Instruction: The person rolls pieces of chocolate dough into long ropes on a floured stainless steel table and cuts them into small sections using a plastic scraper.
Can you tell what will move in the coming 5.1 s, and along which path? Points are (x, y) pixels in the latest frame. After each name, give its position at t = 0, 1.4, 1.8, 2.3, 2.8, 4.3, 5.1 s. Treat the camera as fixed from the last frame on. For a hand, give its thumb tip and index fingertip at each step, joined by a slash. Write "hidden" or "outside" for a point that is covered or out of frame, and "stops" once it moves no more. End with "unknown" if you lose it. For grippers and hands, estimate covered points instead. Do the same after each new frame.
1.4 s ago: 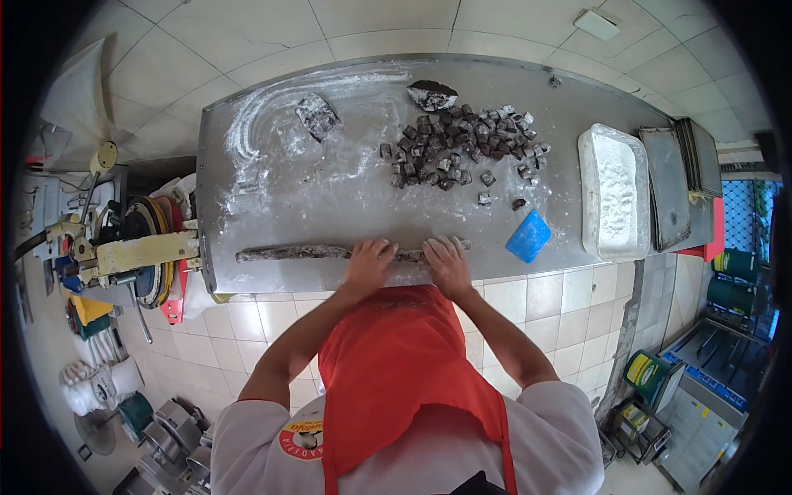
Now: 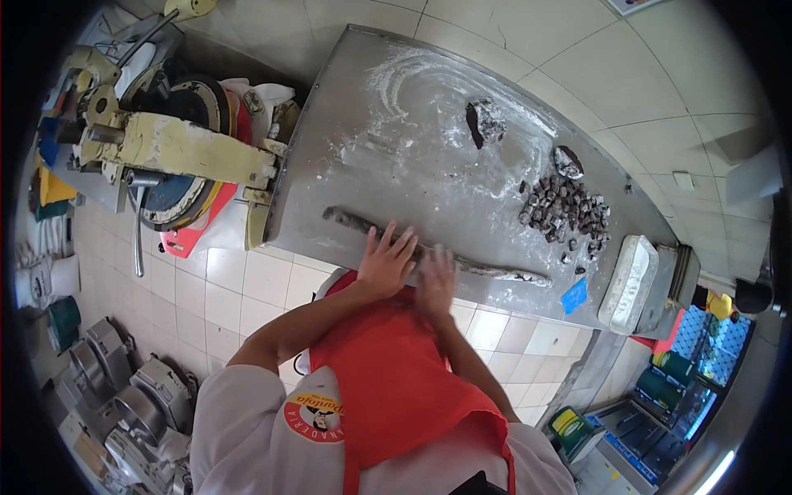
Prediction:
chocolate dough rope: (433, 255) (439, 260) (452, 255) (466, 270) (476, 272) (418, 255) (402, 248)
blue plastic scraper: (574, 296) (574, 296) (574, 296) (574, 296) (574, 296) (426, 168) (307, 229)
left hand: (414, 265)/(412, 238) (457, 289)/(469, 263) (464, 264)/(464, 235) (502, 296)/(510, 274) (497, 297)/(509, 275) (304, 234)/(305, 215) (310, 227)/(312, 214)
right hand: (417, 271)/(428, 248) (473, 285)/(482, 267) (478, 280)/(488, 258) (509, 291)/(517, 273) (533, 293)/(548, 279) (431, 179)/(440, 175) (311, 248)/(326, 236)

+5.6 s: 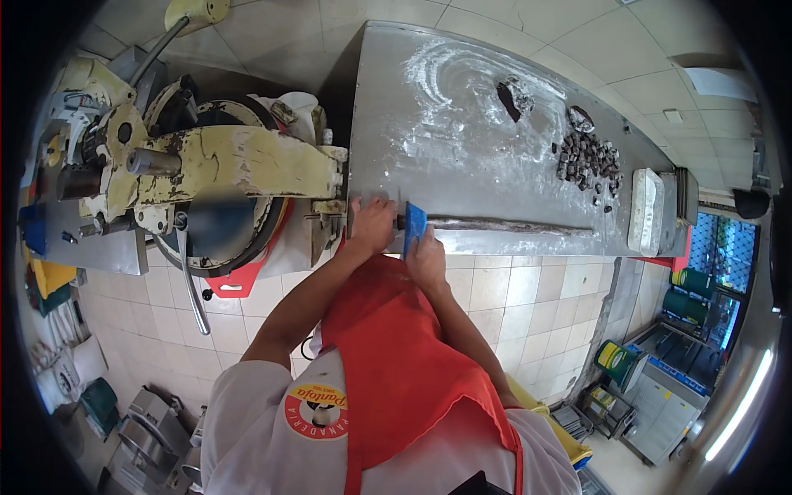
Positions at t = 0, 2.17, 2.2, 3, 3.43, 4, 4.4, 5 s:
chocolate dough rope: (495, 224) (527, 229) (527, 228) (533, 229) (539, 228) (542, 228) (544, 229) (551, 230)
blue plastic scraper: (415, 225) (459, 230) (458, 229) (476, 227) (484, 227) (497, 228) (499, 226) (521, 228)
left hand: (389, 228)/(395, 207) (439, 228)/(445, 216) (442, 227)/(447, 214) (456, 232)/(458, 219) (465, 222)/(468, 214) (474, 232)/(476, 217) (479, 225)/(483, 210) (493, 226)/(496, 213)
right hand: (414, 240)/(422, 229) (459, 243)/(465, 240) (458, 243)/(464, 239) (474, 243)/(480, 238) (481, 242)/(486, 239) (496, 241)/(499, 240) (499, 242)/(502, 236) (519, 243)/(521, 240)

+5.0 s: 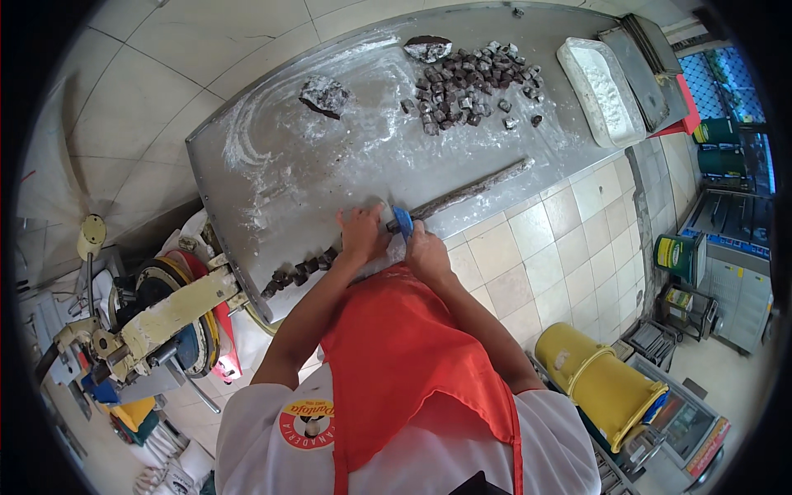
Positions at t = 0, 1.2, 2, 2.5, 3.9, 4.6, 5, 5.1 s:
chocolate dough rope: (462, 193) (478, 186) (484, 187) (488, 185) (500, 178) (508, 175) stops
blue plastic scraper: (403, 223) (426, 208) (448, 212) (448, 204) (481, 191) (489, 185) stops
left hand: (386, 231)/(383, 216) (418, 241)/(411, 223) (433, 214)/(430, 200) (442, 207)/(436, 192) (469, 204)/(462, 190) (482, 196)/(476, 182) (489, 193)/(483, 180) (488, 187)/(480, 173)
right hand: (412, 238)/(417, 232) (438, 224)/(441, 217) (451, 219)/(458, 207) (456, 211)/(462, 202) (487, 202)/(492, 194) (499, 197)/(502, 189) (510, 192)/(511, 184) (509, 190)/(509, 183)

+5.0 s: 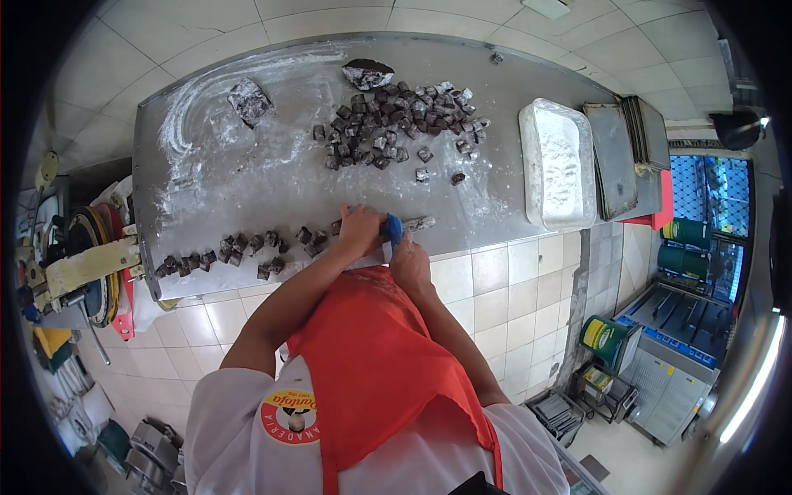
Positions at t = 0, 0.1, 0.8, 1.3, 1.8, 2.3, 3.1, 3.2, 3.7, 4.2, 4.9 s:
blue plastic scraper: (392, 230) (390, 231) (414, 223) (425, 222) (439, 222) (441, 228) (474, 216) stops
bunch of chocolate dough pieces: (254, 246) (254, 246) (254, 246) (254, 246) (254, 246) (254, 246) (254, 246) (254, 246) (308, 255) (303, 207) (281, 224)
left hand: (380, 240)/(379, 225) (382, 233)/(379, 217) (400, 234)/(397, 218) (411, 234)/(410, 223) (420, 230)/(419, 213) (418, 222)/(419, 213) (362, 67)/(357, 65) (372, 56)/(364, 57) (279, 262)/(273, 267) (321, 208)/(290, 193) (229, 242)/(210, 208)
right hand: (398, 246)/(406, 237) (398, 244)/(403, 236) (417, 241)/(425, 232) (432, 240)/(436, 231) (442, 237)/(450, 228) (444, 233)/(452, 224) (475, 240)/(494, 232) (468, 241)/(485, 230) (392, 233)/(400, 215) (339, 250)/(334, 248) (304, 190)/(297, 185)

